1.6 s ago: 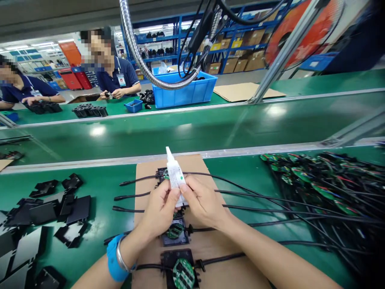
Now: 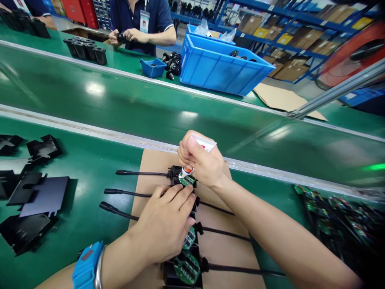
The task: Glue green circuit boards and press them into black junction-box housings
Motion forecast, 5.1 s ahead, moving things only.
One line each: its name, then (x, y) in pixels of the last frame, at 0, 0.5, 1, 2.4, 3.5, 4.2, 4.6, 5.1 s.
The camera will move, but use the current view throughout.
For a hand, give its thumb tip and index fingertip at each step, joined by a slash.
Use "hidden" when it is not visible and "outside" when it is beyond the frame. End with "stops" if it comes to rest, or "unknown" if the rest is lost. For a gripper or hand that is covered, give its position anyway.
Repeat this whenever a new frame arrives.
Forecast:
white glue tube: (194, 156) (206, 161) (206, 153) (225, 196) (210, 218) (237, 235) (225, 221) (231, 278)
left hand: (195, 218)/(197, 196) (193, 217)/(196, 196) (193, 217)/(196, 196) (179, 251)/(186, 224) outside/(188, 267) outside/(187, 267) outside/(186, 268) outside
right hand: (189, 136)/(193, 154) (201, 144)/(203, 164) (202, 135)/(205, 154) (226, 186)/(220, 206) (207, 214)/(202, 230) (235, 235)/(231, 255) (220, 220)/(213, 233) outside

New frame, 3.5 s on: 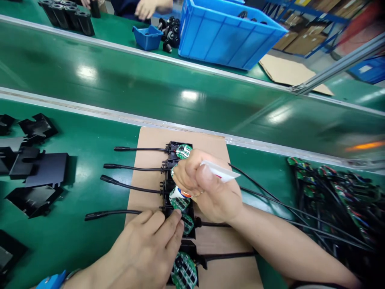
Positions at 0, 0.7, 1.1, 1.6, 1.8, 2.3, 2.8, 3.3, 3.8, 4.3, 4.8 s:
white glue tube: (205, 177) (226, 194) (216, 182) (220, 232) (207, 230) (223, 253) (222, 227) outside outside outside outside
left hand: (175, 246)/(184, 223) (168, 243)/(183, 223) (172, 244)/(183, 224) (176, 277)/(189, 255) (176, 281)/(187, 257) (172, 282)/(186, 256) (171, 280)/(185, 256) outside outside outside outside
right hand: (200, 167)/(196, 186) (225, 181)/(222, 202) (213, 172)/(206, 188) (231, 227)/(220, 238) (199, 223)/(197, 231) (219, 253)/(217, 263) (219, 223)/(217, 238) unknown

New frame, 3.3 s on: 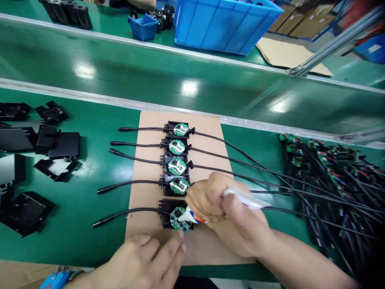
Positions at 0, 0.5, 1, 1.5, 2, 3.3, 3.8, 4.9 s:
white glue tube: (226, 203) (216, 218) (225, 216) (226, 228) (195, 236) (264, 137) stops
green circuit board with black cables: (181, 220) (181, 220) (181, 220) (181, 220) hidden (187, 221) (179, 210) (176, 209)
left hand: (172, 259)/(184, 248) (162, 262)/(181, 244) (161, 258)/(180, 244) (163, 261)/(181, 245) (212, 279)/(213, 240) (154, 224)/(160, 226) (157, 212)/(158, 216) (155, 216)/(164, 203)
right hand: (237, 201)/(225, 216) (208, 219)/(209, 233) (220, 214)/(219, 229) (205, 239)/(210, 241) outside/(210, 285) (225, 238)/(209, 234) (206, 232)/(196, 234) (186, 227)/(177, 210)

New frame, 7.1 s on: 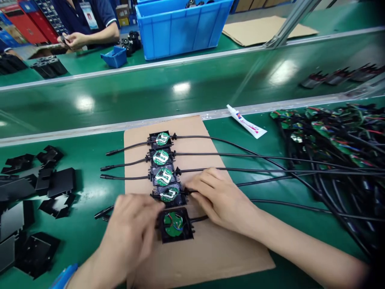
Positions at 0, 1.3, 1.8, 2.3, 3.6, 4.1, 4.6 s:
left hand: (152, 212)/(166, 205) (149, 198)/(157, 197) (149, 212)/(162, 191) (167, 212)/(178, 207) (162, 211)/(180, 193) (150, 194)/(165, 186) (143, 183)/(150, 184)
right hand: (197, 194)/(188, 192) (185, 207)/(174, 197) (184, 206)/(179, 205) (195, 201)/(196, 209) (193, 192)/(187, 195) (191, 178)/(182, 179) (189, 179)/(188, 184)

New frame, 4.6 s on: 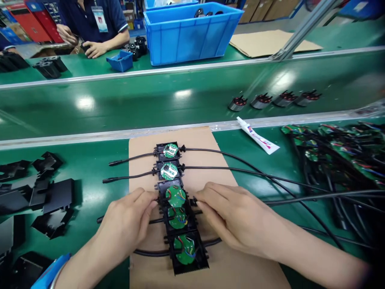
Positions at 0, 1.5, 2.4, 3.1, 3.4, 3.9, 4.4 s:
green circuit board with black cables: (176, 196) (173, 192) (173, 188) (174, 186) (175, 186) (175, 194) (175, 194)
left hand: (150, 203)/(157, 203) (149, 210)/(165, 188) (166, 208)/(182, 198) (166, 208)/(184, 191) (166, 207)/(183, 188) (148, 181)/(155, 174) (150, 173)/(154, 175)
right hand: (204, 202)/(201, 206) (194, 204)/(179, 193) (195, 188)/(196, 197) (191, 185)/(187, 189) (193, 186)/(189, 192) (195, 171)/(189, 170) (196, 177)/(196, 184)

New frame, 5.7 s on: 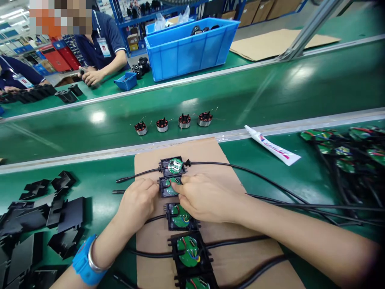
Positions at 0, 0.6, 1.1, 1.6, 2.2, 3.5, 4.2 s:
left hand: (153, 189)/(158, 195) (166, 200)/(178, 194) (165, 199)/(176, 192) (167, 201)/(180, 190) (167, 200)/(182, 186) (154, 164)/(157, 166) (155, 168)/(158, 168)
right hand: (181, 194)/(178, 192) (196, 195)/(190, 190) (188, 180)/(190, 193) (191, 187)/(196, 193) (191, 184)/(187, 188) (191, 162)/(191, 170) (178, 166)/(174, 170)

